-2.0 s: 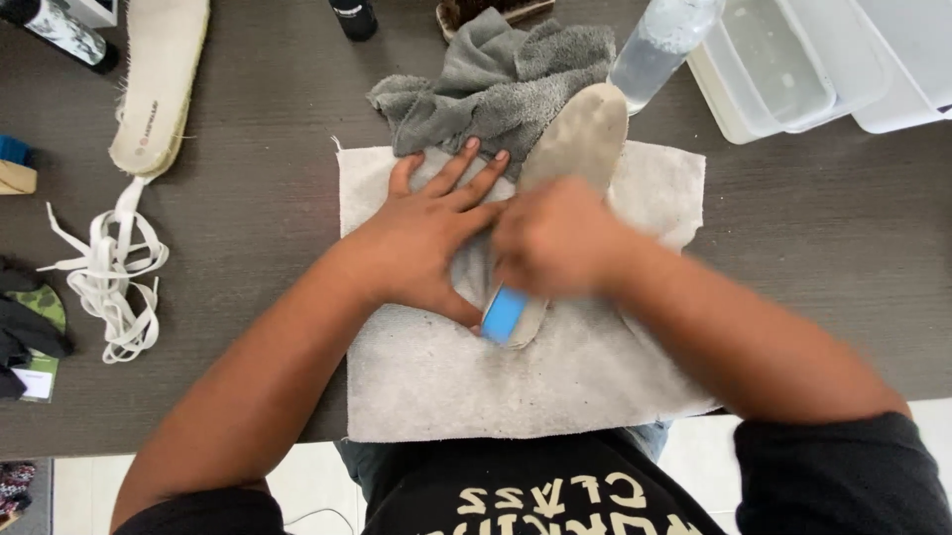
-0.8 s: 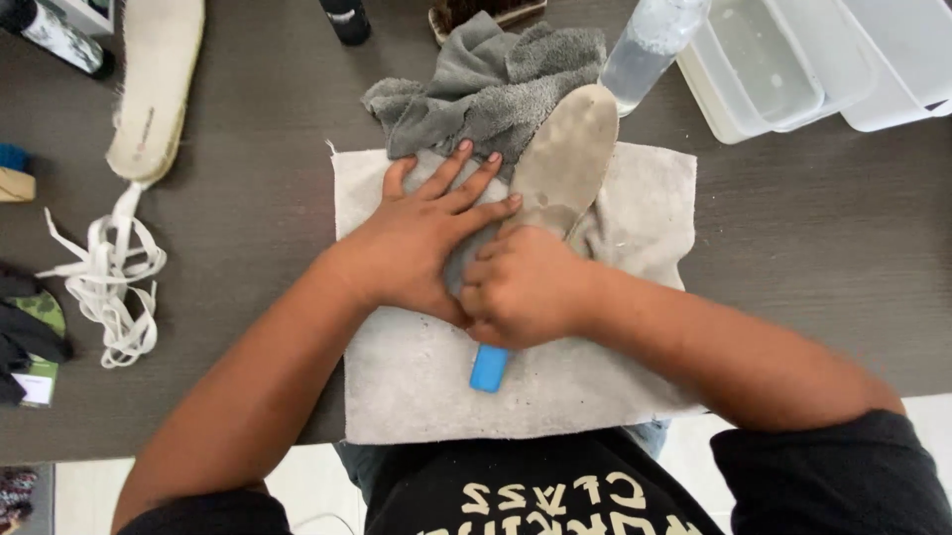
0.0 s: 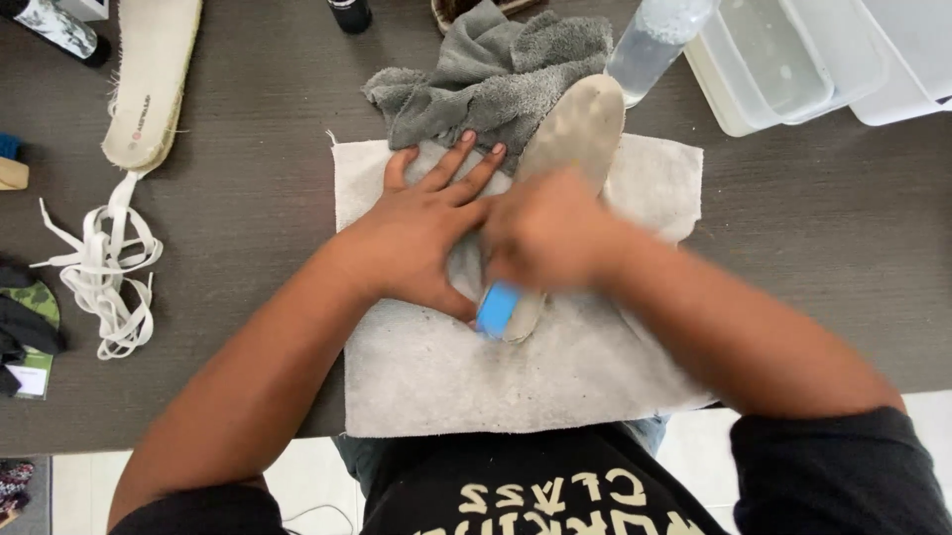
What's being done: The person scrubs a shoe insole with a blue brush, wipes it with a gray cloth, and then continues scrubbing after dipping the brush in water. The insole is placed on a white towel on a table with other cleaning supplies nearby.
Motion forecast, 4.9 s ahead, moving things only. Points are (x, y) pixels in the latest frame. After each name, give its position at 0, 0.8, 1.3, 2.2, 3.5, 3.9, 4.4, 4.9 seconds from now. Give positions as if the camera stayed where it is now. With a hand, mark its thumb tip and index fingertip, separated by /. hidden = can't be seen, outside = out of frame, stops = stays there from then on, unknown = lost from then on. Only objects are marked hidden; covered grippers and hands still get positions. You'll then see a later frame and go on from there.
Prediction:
blue and red scrub brush: (500, 302) (522, 246) (527, 242) (531, 240) (492, 318) (533, 248) (525, 295) (568, 230)
stained beige insole: (564, 163) (533, 263) (531, 266) (532, 218) (559, 180) (528, 223) (543, 183) (537, 210)
left hand: (473, 325)/(511, 202) (477, 334)/(521, 189) (475, 341)/(521, 189) (471, 346)/(519, 188) (461, 345)/(522, 189) (466, 345)/(520, 191) (467, 346)/(519, 190) (470, 336)/(523, 190)
right hand: (498, 250)/(516, 248) (526, 199)/(529, 203) (532, 195)/(546, 208) (544, 191)/(569, 195) (493, 269)/(511, 265) (541, 198)/(567, 202) (528, 246)/(536, 245) (604, 168)/(607, 202)

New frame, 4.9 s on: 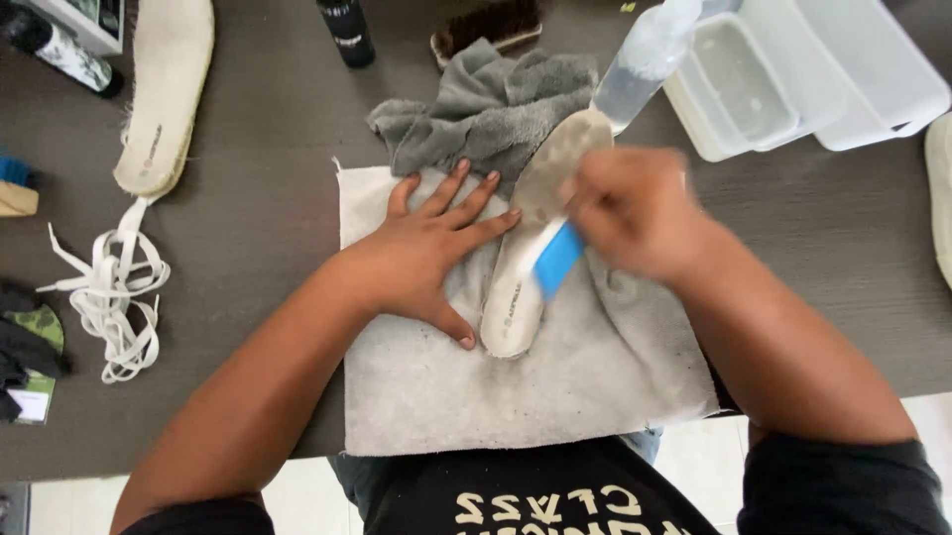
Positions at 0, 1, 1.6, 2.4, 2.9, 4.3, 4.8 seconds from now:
blue and red scrub brush: (564, 248) (661, 208) (653, 194) stops
gray cloth: (476, 113) (480, 112) (647, 308) (532, 239) (502, 353) (550, 226) (508, 392)
stained beige insole: (533, 230) (541, 235) (541, 235) (523, 274) (539, 229) (515, 271) (533, 235)
left hand: (471, 352)/(519, 212) (403, 102)/(417, 71) (636, 273)/(680, 237) (529, 178)/(523, 164) (527, 172)/(524, 166) (528, 169)/(519, 171) (528, 166)/(518, 172)
right hand: (595, 191)/(599, 223) (662, 222)/(678, 206) (702, 322)/(754, 170) (568, 267)/(541, 199) (538, 356)/(490, 330) (591, 260)/(552, 184) (523, 402)/(486, 392)

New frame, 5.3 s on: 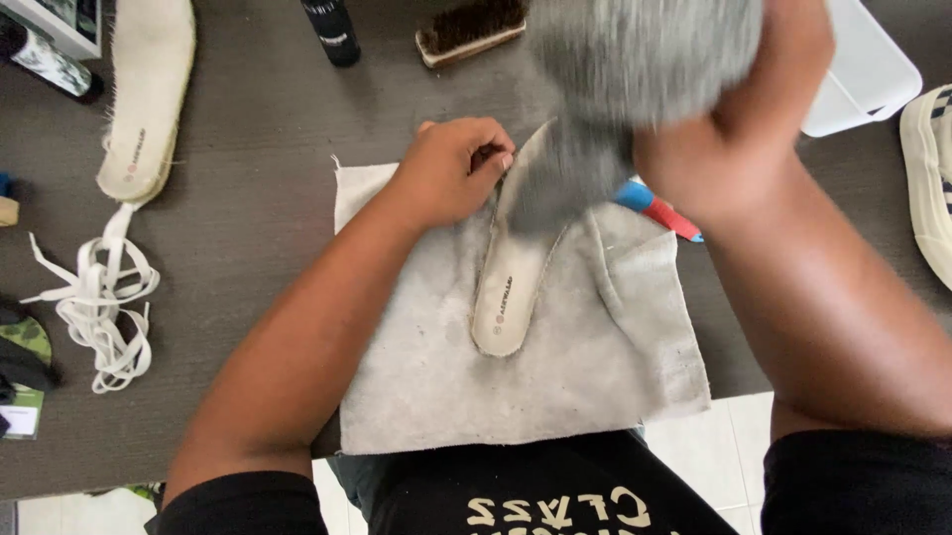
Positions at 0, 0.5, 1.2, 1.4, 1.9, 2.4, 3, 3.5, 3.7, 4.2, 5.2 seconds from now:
blue and red scrub brush: (649, 204) (649, 204) (649, 204) (649, 204) (649, 204) (649, 204) (647, 201) (643, 200) (650, 189) (642, 184) (698, 189)
gray cloth: (625, 74) (552, 30) outside (430, 51) (441, 122) (461, 122) (445, 125) stops
stained beige insole: (518, 250) (522, 238) (522, 238) (522, 238) (522, 238) (522, 238) (523, 239) (534, 231) (541, 205) (426, 109) (549, 248)
left hand: (499, 157)/(496, 169) (499, 170)/(496, 165) (488, 133)/(466, 123) (415, 93)/(399, 25) (404, 117)/(431, 80) (407, 91)/(446, 64) (543, 149)/(534, 145) (554, 125)/(549, 131) (536, 95)/(536, 95) (342, 123)/(321, 69) (478, 345)/(487, 313)

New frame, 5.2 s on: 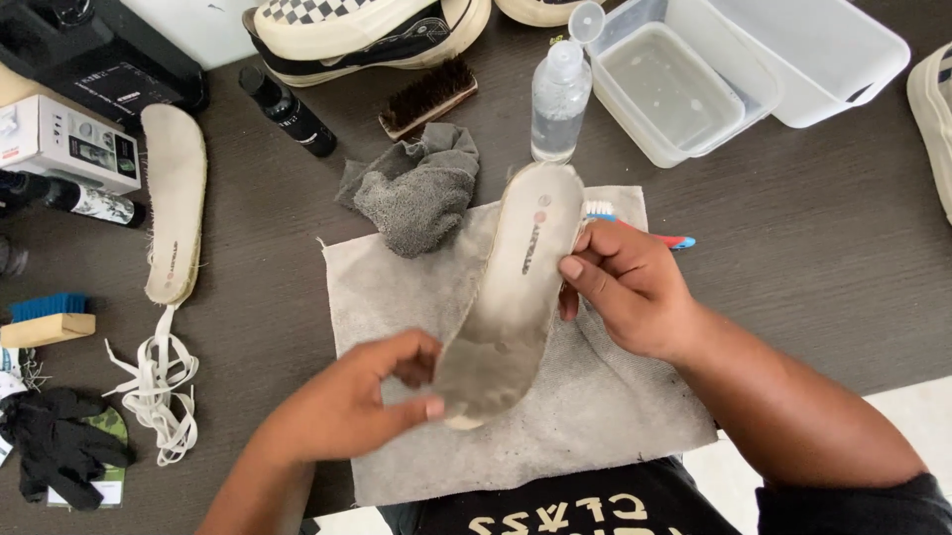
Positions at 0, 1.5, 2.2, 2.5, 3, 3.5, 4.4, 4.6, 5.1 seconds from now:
blue and red scrub brush: (632, 229) (604, 214) (608, 216) (606, 198) (723, 74) (693, 88) (687, 97) (687, 96) (689, 85)
stained beige insole: (513, 297) (499, 343) (497, 343) (497, 344) (499, 338) stops
left hand: (443, 405)/(453, 371) (485, 278)/(488, 280) (484, 277)/(487, 277) (485, 278)/(488, 278) (490, 285)/(493, 280) stops
right hand: (565, 263)/(558, 276) (600, 226)/(607, 198) (620, 234)/(632, 210) (636, 215)/(634, 193) (744, 106)/(754, 72) (722, 110)/(718, 87) (721, 122)/(706, 97) (721, 121)/(705, 97) (729, 112)/(727, 80)

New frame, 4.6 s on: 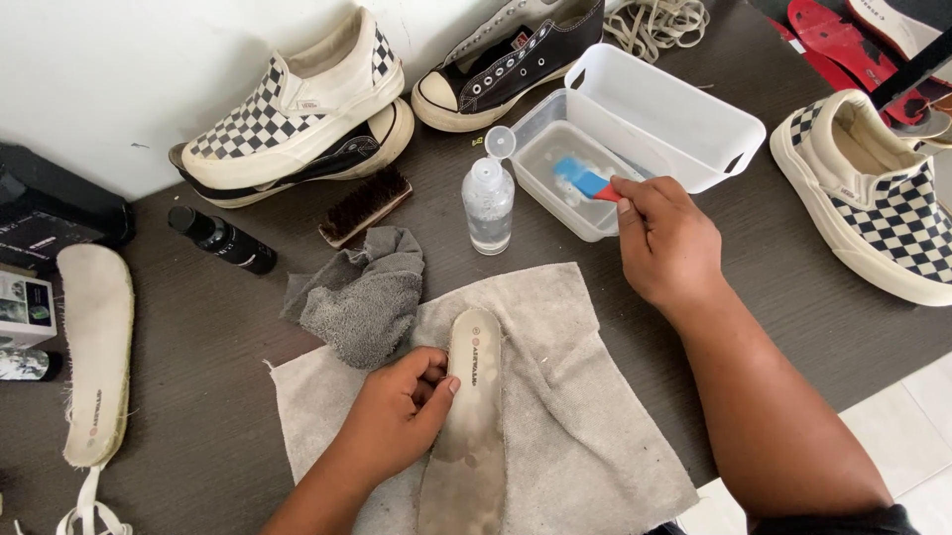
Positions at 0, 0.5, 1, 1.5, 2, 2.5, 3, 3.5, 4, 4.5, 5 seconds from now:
blue and red scrub brush: (598, 186) (598, 178) (622, 155) (621, 157) (619, 161) stops
right hand: (631, 203)/(613, 183) (635, 197)/(627, 170) (666, 199)/(658, 162) (663, 207)/(656, 168) (661, 208)/(653, 170) (658, 207)/(650, 170) stops

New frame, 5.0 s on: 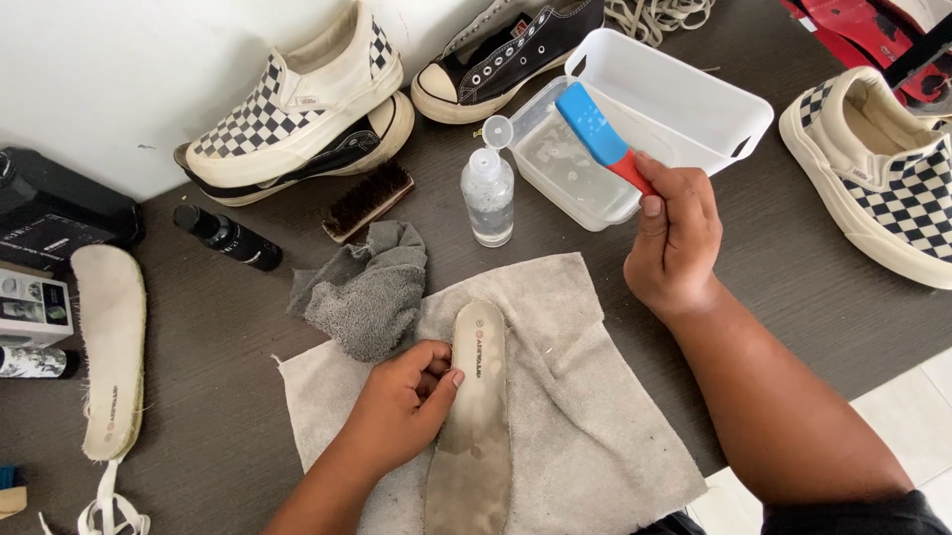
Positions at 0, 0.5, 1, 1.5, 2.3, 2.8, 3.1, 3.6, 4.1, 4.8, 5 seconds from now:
blue and red scrub brush: (613, 152) (612, 154) (613, 154) (616, 151) (616, 151) (618, 150) (616, 151) (617, 152) (618, 151) (627, 146) (638, 139)
right hand: (655, 196)/(644, 159) (656, 197)/(643, 162) (654, 197)/(644, 162) (652, 197)/(645, 160) (652, 196)/(644, 160) (654, 195)/(646, 160) (653, 196)/(645, 161) (654, 195)/(646, 160) (655, 194)/(646, 160) (667, 186)/(661, 148) (668, 185)/(706, 132)

